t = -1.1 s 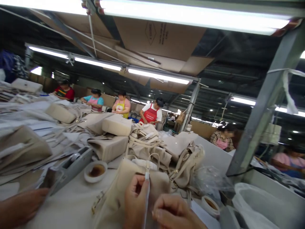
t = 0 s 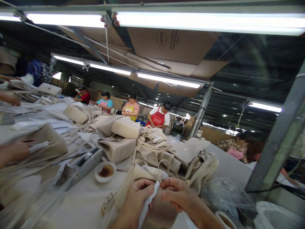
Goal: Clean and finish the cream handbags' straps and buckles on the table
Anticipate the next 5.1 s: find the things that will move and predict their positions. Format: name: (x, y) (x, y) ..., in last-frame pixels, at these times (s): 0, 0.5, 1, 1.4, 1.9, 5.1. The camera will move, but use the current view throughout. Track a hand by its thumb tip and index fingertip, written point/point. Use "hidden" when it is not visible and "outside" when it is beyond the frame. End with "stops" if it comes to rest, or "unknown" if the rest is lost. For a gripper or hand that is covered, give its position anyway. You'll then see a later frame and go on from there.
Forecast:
cream handbag with strap: (145, 196) (142, 192) (141, 190) (141, 191) (141, 190) (186, 150)
white paper strap wrap: (148, 204) (152, 203) (149, 200) (151, 201) (150, 198) hidden
left hand: (157, 187)/(155, 189) (157, 186)/(146, 191) (153, 186)/(143, 184) (155, 187)/(145, 187) (155, 187)/(146, 186) unknown
right hand: (161, 194)/(160, 190) (153, 184)/(158, 184) (159, 180)/(159, 177) (155, 179)/(157, 178) (158, 182)/(158, 178) (195, 148)/(199, 148)

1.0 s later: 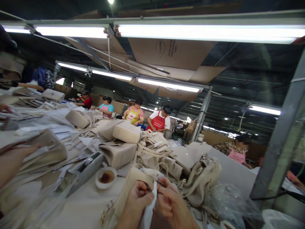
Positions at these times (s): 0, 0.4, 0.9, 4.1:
cream handbag with strap: (142, 196) (142, 197) (142, 196) (187, 155)
right hand: (160, 186)/(160, 182) (156, 185)/(158, 184) (159, 187)/(159, 184) (196, 152)/(200, 153)

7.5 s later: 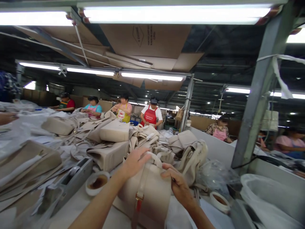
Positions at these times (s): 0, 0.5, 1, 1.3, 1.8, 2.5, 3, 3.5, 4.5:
cream handbag with gold buckle: (145, 191) (146, 191) (144, 179) (145, 182) (145, 183) (140, 176) (133, 191) (143, 201) (136, 189)
left hand: (150, 156)/(152, 151) (153, 150)/(149, 157) (150, 144)/(147, 150) (148, 144)/(146, 149) (149, 145)/(147, 150) (149, 145)/(150, 149) (156, 180)/(160, 184) (151, 175)/(147, 170) (147, 182)/(149, 180)
right hand: (167, 177)/(162, 179) (170, 205)/(161, 183) (186, 192)/(180, 191) (182, 191)/(173, 186) (168, 166)/(171, 185) (145, 152)/(148, 157) (150, 176)/(150, 178) (153, 184)/(151, 182) (145, 183)/(144, 184)

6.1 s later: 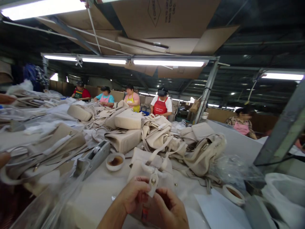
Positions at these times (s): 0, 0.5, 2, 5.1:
cream handbag with gold buckle: (149, 181) (151, 187) stops
left hand: (151, 191)/(154, 185) (149, 199)/(147, 193) (157, 205)/(148, 205) (157, 194)/(148, 195)
right hand: (154, 195)/(153, 198) (148, 201)/(147, 201) (158, 206)/(159, 190) unknown

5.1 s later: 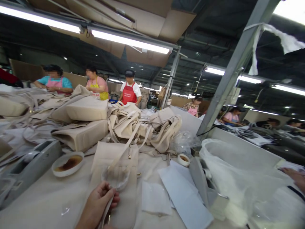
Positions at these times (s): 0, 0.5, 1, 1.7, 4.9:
cream handbag with gold buckle: (113, 181) hidden hidden (117, 175) hidden
thin white tissue sheet: (183, 194) (183, 194) (183, 194) (178, 187) (170, 172)

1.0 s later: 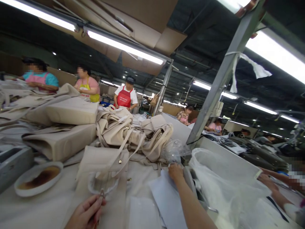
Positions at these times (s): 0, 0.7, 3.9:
thin white tissue sheet: (168, 200) (170, 202) (166, 186)
right hand: (167, 166)/(170, 164) (164, 174)/(165, 177) (156, 163)/(157, 165)

